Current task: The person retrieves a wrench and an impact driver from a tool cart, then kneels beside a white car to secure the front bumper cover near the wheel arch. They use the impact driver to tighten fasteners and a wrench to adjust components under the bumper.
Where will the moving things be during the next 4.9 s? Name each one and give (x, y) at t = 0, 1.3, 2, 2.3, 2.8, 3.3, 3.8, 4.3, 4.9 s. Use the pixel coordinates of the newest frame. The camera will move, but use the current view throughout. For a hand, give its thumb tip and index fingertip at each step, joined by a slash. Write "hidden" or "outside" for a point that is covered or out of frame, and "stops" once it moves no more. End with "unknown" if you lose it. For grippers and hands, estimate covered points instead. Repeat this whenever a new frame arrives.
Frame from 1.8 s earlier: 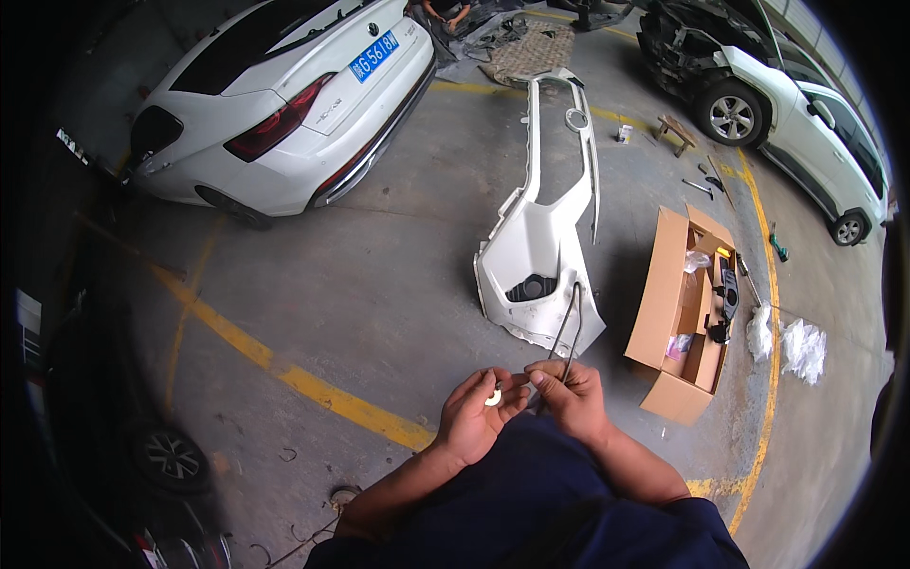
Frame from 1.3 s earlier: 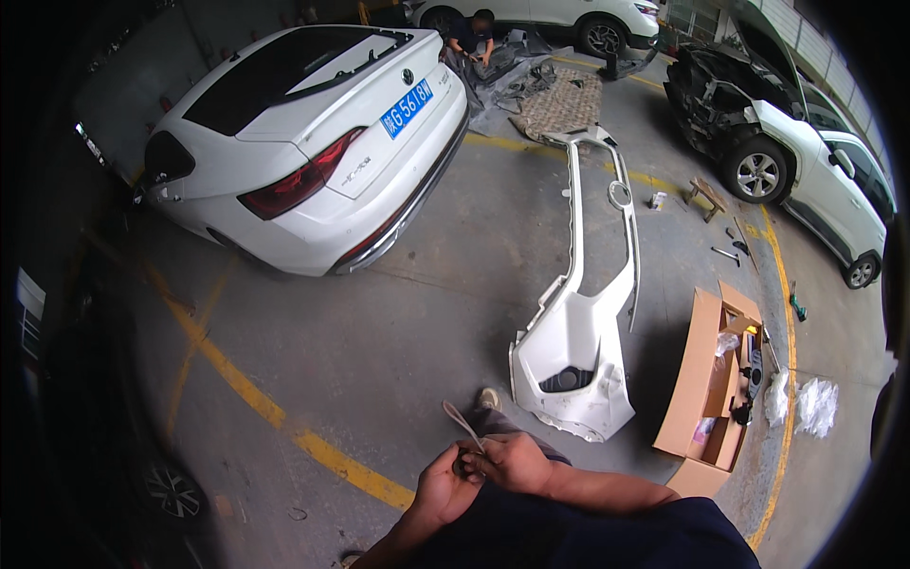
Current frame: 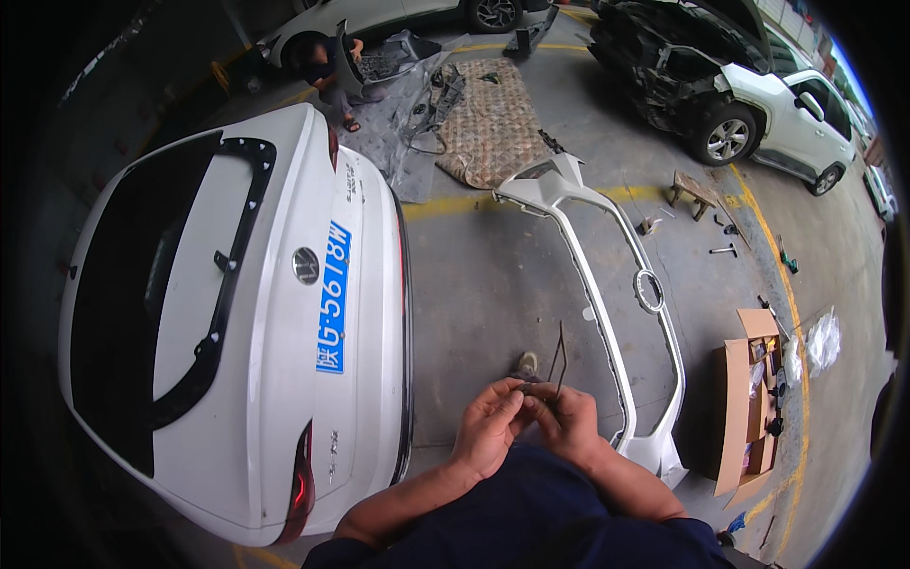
knotted steel cable loop: (556, 363) (454, 72) (479, 41) (507, 40) (533, 23) (562, 28) (636, 36) (695, 64) (731, 81)
large flat metal washer: hidden hidden hidden (519, 62) (533, 45) (566, 36) hidden hidden hidden
left hand: (514, 393)/(520, 385) (445, 62)/(454, 64) (477, 27)/(483, 30) (506, 32)/(511, 34) (543, 18)/(545, 21) (578, 29)/(578, 34) (649, 42)/(649, 45) (696, 65)/(701, 66) (732, 81)/(735, 84)
right hand: (527, 402)/(529, 391) (447, 79)/(449, 88) (506, 57)/(500, 57) (527, 58)/(528, 63) (543, 44)/(544, 46) (574, 36)/(573, 36) (650, 39)/(645, 43) (701, 65)/(697, 67) (735, 81)/(731, 82)

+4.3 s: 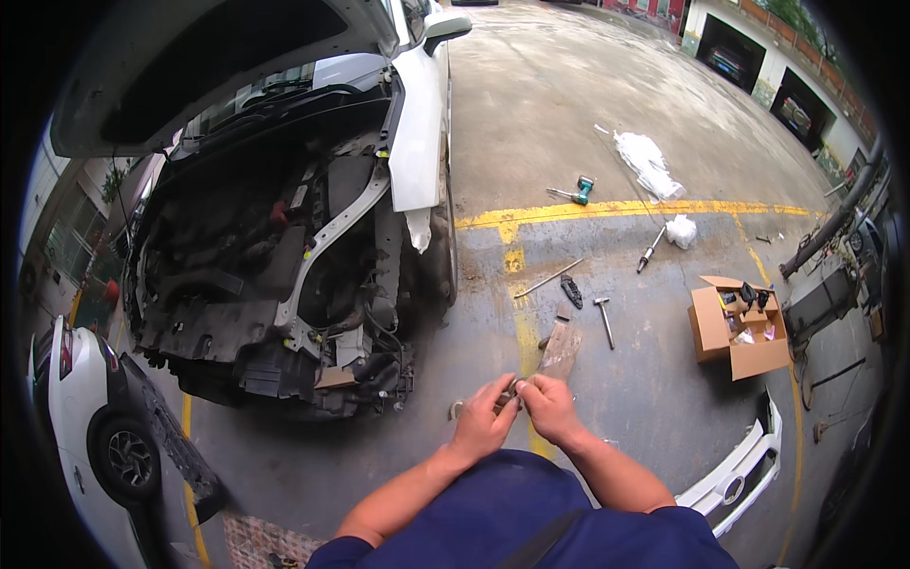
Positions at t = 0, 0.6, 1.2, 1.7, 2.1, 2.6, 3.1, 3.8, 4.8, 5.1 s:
knotted steel cable loop: (502, 400) (499, 247) (451, 220) (447, 231) (436, 236) (436, 229) (433, 229) (432, 230) (423, 219) (430, 229)
left hand: (513, 401)/(510, 379) (507, 248)/(506, 240) (458, 224)/(446, 218) (446, 218)/(436, 209) (434, 215)/(432, 208) (424, 212)/(422, 207) stops
right hand: (522, 385)/(523, 401) (508, 238)/(510, 253) (450, 211)/(458, 217) (436, 203)/(440, 213) (432, 205)/(433, 208) (439, 208)/(439, 210) (451, 206)/(452, 209) (439, 201)/(434, 198) stops

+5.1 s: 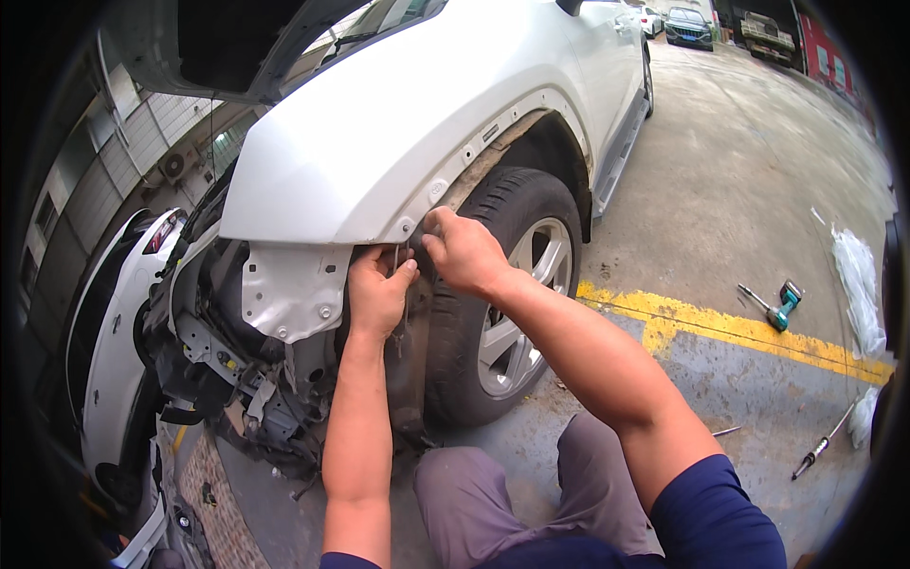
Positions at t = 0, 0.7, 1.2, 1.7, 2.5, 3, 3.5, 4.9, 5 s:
knotted steel cable loop: (401, 296) (395, 288) (398, 298) (399, 294) (397, 303) (395, 295) (393, 316) stops
large flat metal washer: hidden hidden hidden hidden hidden (530, 497) (419, 254) (410, 225) (407, 227)
small metal nut: hidden hidden (430, 244) hidden hidden hidden hidden hidden (511, 322)
left hand: (413, 260)/(408, 241) (383, 247)/(402, 230) (400, 241)/(406, 228) (407, 237)/(405, 224) (409, 235)/(406, 219) (410, 228)/(413, 220) (411, 235)/(407, 216) stops
right hand: (429, 238)/(434, 229) (491, 244)/(480, 249) (445, 234)/(443, 228) (538, 337)/(537, 351) (520, 502)/(514, 495) (534, 502)/(536, 485) (433, 246)/(439, 250) (514, 289)/(506, 288) (519, 324)/(512, 319)

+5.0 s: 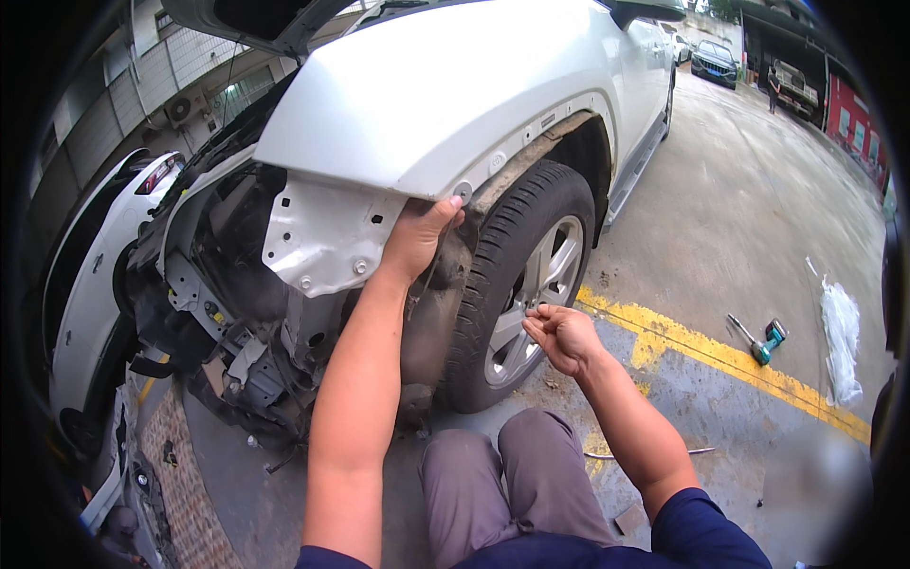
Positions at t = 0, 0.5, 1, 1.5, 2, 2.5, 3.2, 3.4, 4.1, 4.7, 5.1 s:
knotted steel cable loop: (425, 282) (434, 266) (430, 271) (431, 268) (432, 264) (424, 282) (431, 270) (431, 271) (411, 284) (423, 277) (425, 273)
small metal nut: (532, 310) hidden hidden hidden hidden (544, 413) (466, 199) (467, 196) hidden hidden hidden
left hand: (457, 196)/(454, 184) (456, 199)/(456, 183) (446, 200)/(458, 188) (445, 199)/(458, 196) (444, 201)/(455, 203) (443, 212)/(459, 194) (447, 216)/(457, 203) (447, 218)/(458, 204) (424, 214)/(441, 193) (432, 217)/(446, 189) (438, 213)/(451, 202)
right hand: (540, 313)/(533, 307) (572, 402)/(564, 402) (549, 451)/(533, 434) (528, 489)/(518, 459) (554, 471)/(553, 457) (539, 417)/(542, 411) (473, 201)/(472, 189) (475, 199)/(474, 187) (467, 204)/(475, 199) (466, 195)/(478, 191) (461, 202)/(474, 200)

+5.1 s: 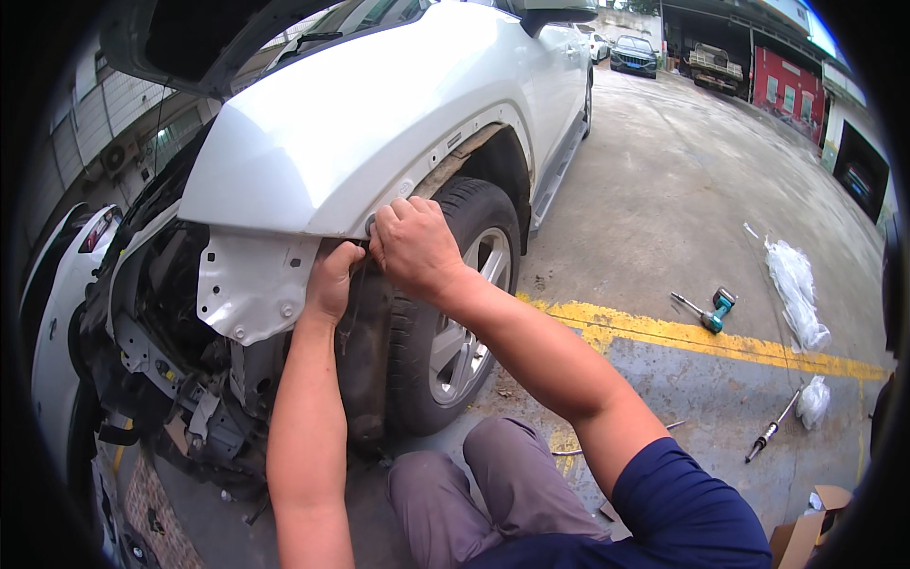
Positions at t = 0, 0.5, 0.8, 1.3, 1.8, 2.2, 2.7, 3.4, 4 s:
knotted steel cable loop: (353, 306) (353, 313) (357, 306) (364, 302) (300, 282) hidden hidden hidden hidden
left hand: (358, 246)/(369, 233) (359, 247)/(366, 227) (361, 246)/(369, 224) (377, 245)/(381, 212) (316, 220)/(329, 213) (336, 209)/(346, 209) (349, 247)/(322, 223) (583, 359)/(577, 343) (563, 394)/(551, 390)
right hand: (376, 232)/(389, 229) (378, 229)/(388, 225) (375, 226)/(390, 229) (539, 334)/(547, 328) (642, 541)/(645, 546) (627, 564)/outside (660, 510)/(662, 515) (691, 354)/(696, 354) (703, 343)/(706, 324)

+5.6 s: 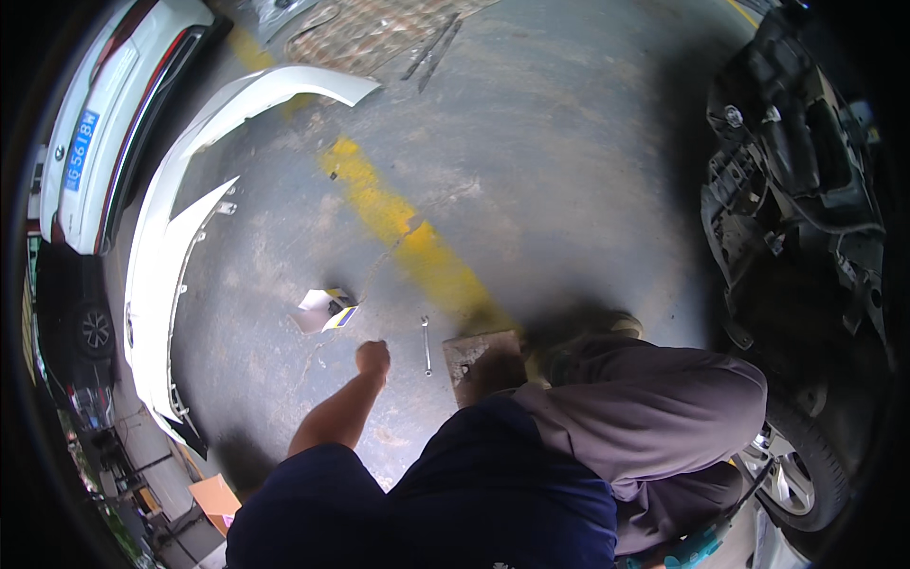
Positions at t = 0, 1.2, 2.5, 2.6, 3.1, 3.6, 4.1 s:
teal cordless impact driver: (690, 549) (624, 561) (615, 564) (612, 565) (608, 560) (608, 562) (625, 568)
small silver wrench: (427, 346) (768, 349) hidden hidden hidden hidden hidden
left hand: (385, 347)/(382, 351) (750, 357)/(766, 339) unknown
right hand: (698, 505)/(721, 491) (626, 560)/(628, 556) (617, 557)/(623, 554) (619, 565)/(622, 552) (614, 564)/(613, 549) (615, 552)/(616, 543) (617, 556)/(631, 556)

